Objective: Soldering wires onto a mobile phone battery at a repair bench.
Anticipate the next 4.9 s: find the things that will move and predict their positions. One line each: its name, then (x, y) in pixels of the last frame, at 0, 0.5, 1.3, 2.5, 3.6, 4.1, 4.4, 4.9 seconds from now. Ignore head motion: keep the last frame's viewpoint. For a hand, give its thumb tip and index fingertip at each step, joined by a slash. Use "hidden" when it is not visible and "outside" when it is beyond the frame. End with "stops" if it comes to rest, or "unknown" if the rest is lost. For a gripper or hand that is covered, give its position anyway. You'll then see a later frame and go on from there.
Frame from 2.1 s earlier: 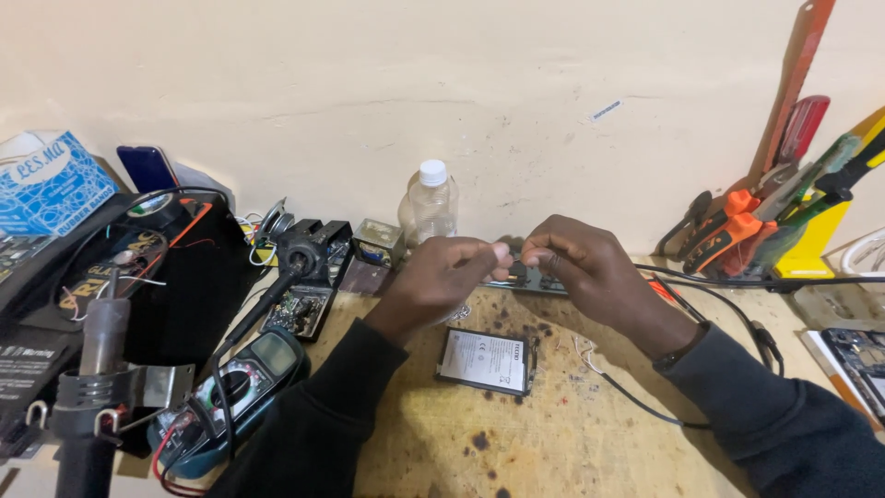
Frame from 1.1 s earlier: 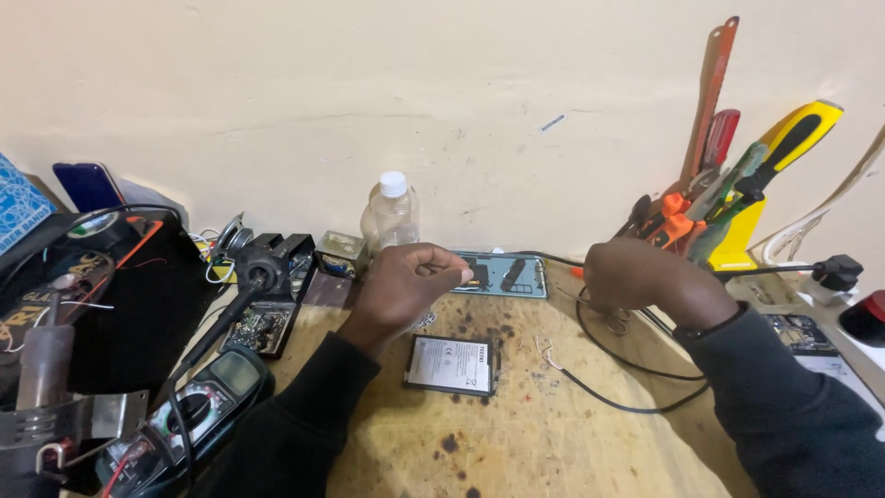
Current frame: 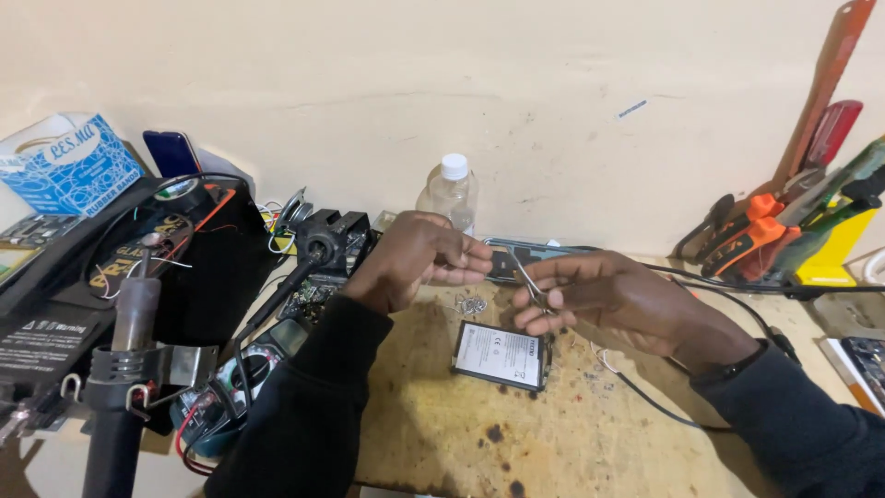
small metal scissors: (534, 288) (523, 300) (490, 283) (541, 290) (536, 285) (524, 286) (505, 283) (496, 281)
short thin wire: (492, 255) (481, 258) hidden hidden (496, 245) (492, 254) (474, 252) (463, 251)
left hand: (470, 253)/(468, 257) (467, 262)/(478, 262) (446, 262)/(453, 259) (444, 264)/(449, 262) (487, 251)/(489, 244) (484, 260)/(485, 252) (464, 256)/(464, 247) (455, 257)/(455, 249)
right hand: (550, 299)/(510, 281) (547, 314)/(503, 292) (505, 285)/(477, 282) (560, 287)/(526, 283) (551, 305)/(523, 279) (546, 303)/(511, 282) (529, 297)/(497, 279) (517, 294)/(487, 278)

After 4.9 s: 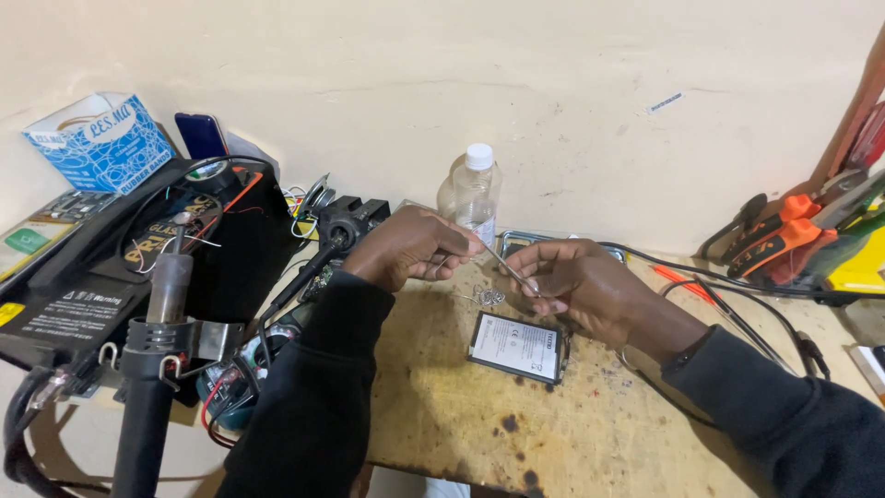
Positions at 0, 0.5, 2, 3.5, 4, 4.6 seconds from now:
phone battery with white label: (516, 347) (516, 347) (516, 347) (544, 368) (548, 327) (553, 330)
small metal scissors: (517, 275) (663, 260) hidden (725, 332) stops
short thin wire: (484, 245) (498, 246) (540, 280) (535, 268) (551, 285) (543, 345)
left hand: (476, 250)/(475, 242) (493, 250)/(491, 253) (523, 284)/(530, 280) (520, 260)/(526, 258) (540, 275)/(547, 273) (533, 348)/(544, 342)
right hand: (537, 290)/(506, 273) (690, 269)/(666, 274) (572, 286)/(554, 282) (536, 328)/(536, 334) (572, 300)/(563, 303) (570, 325)/(561, 319)

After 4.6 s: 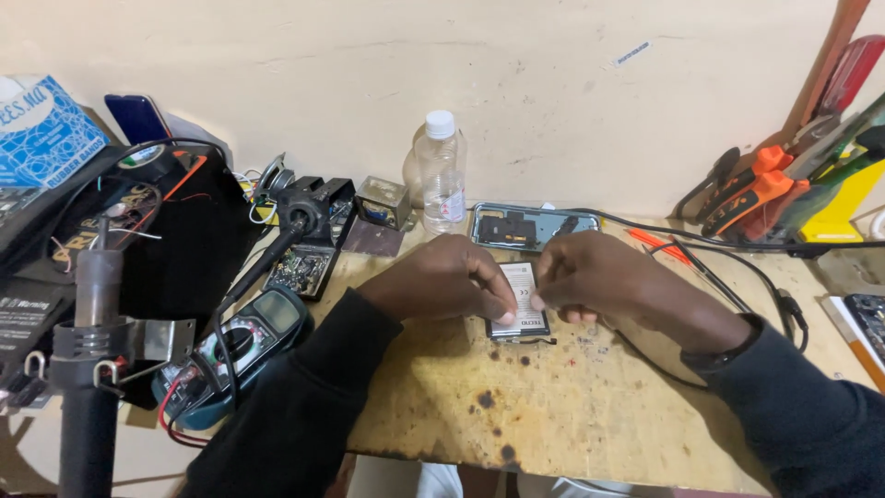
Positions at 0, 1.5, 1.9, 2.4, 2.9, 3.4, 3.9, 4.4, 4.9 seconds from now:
short thin wire: (516, 317) (509, 337) (510, 336) (510, 318) (510, 299) (510, 280) (508, 272) stops
left hand: (506, 320)/(517, 314) (500, 342)/(508, 333) (500, 339)/(508, 332) (505, 345)/(511, 333) (499, 331)/(505, 323) (497, 288)/(500, 279) (500, 283)/(507, 268) (505, 280)/(507, 273) (509, 277)/(511, 278)
right hand: (543, 294)/(535, 288) (549, 308)/(527, 296) (525, 315)/(507, 311) (515, 333)/(506, 316) (515, 331)/(507, 318) (532, 282)/(511, 280) (525, 284)/(513, 273) (527, 276)/(515, 265) (521, 269)/(513, 268)

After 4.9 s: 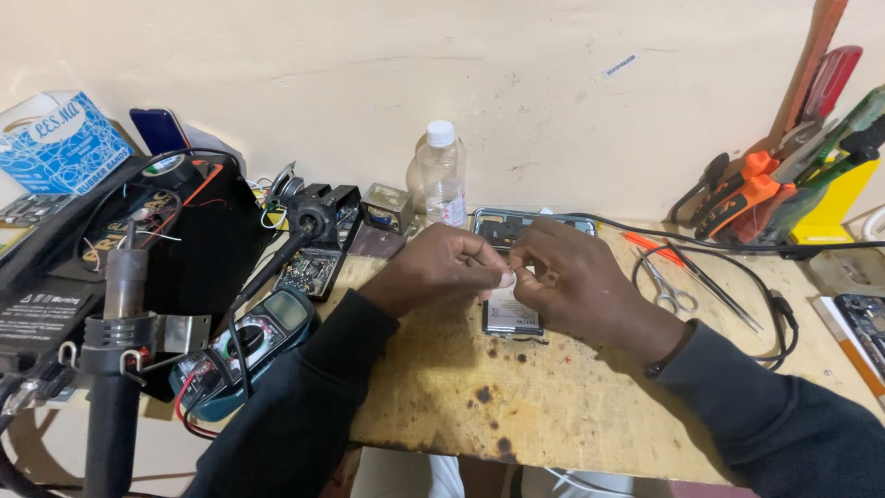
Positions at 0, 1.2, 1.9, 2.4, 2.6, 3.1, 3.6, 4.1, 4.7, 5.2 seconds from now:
right hand: (519, 270)/(511, 269) (511, 253)/(518, 258) (515, 250)/(517, 255) (580, 228)/(571, 229) (581, 271)/(563, 275) (529, 266)/(513, 235) (510, 265)/(510, 259) (530, 245)/(526, 247) (575, 277)/(559, 276) (526, 260)/(511, 241)

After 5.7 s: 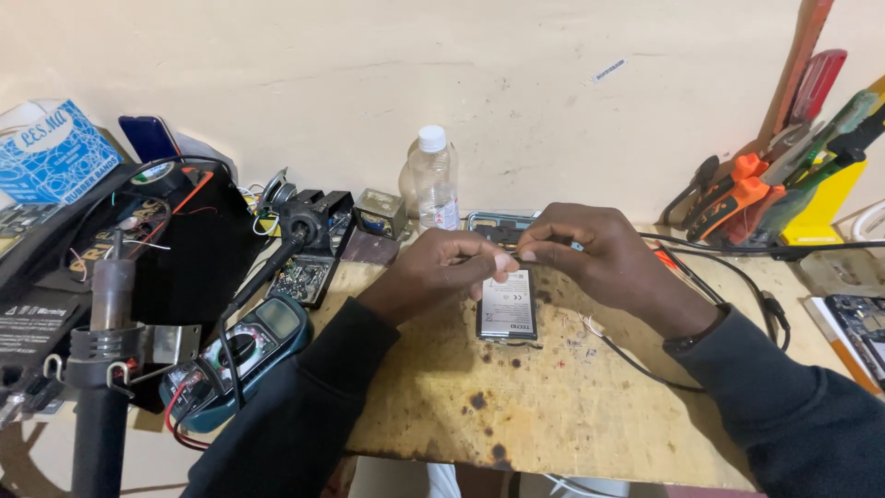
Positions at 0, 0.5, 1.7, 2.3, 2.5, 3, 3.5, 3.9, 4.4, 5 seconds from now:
left hand: (494, 259)/(507, 271) (497, 270)/(504, 261) (498, 255)/(507, 260) (498, 251)/(506, 252) (497, 255)/(508, 267) (501, 272)/(503, 264) stops

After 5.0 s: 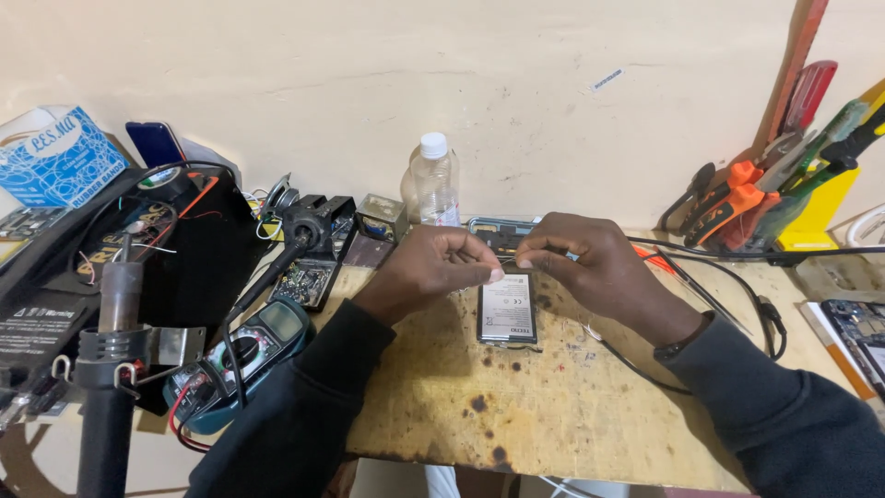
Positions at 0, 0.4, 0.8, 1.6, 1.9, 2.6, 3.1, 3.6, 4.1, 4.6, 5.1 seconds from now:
black corded soldering iron: (275, 268) (275, 268) (275, 268) (275, 268) (257, 269) (439, 162) (425, 204) (432, 191) (511, 190) (533, 188) (540, 183)
left hand: (494, 274)/(502, 264) (497, 276)/(496, 267) (497, 275)/(496, 265) (495, 265)/(496, 252) (489, 263)/(487, 254) (342, 217)/(354, 221) (368, 227)/(371, 238) (358, 249)/(366, 255) (395, 239)/(390, 247) (449, 281)/(437, 274) (451, 313)/(439, 283)
right hand: (522, 251)/(514, 254) (529, 248)/(517, 246) (531, 242)/(511, 238) (304, 267)/(297, 244) (218, 291)/(233, 294) (406, 137)/(411, 165) (383, 203)/(404, 210) (380, 202)/(392, 203) (500, 184)/(506, 167) (525, 171)/(538, 153) (528, 166)/(541, 148)

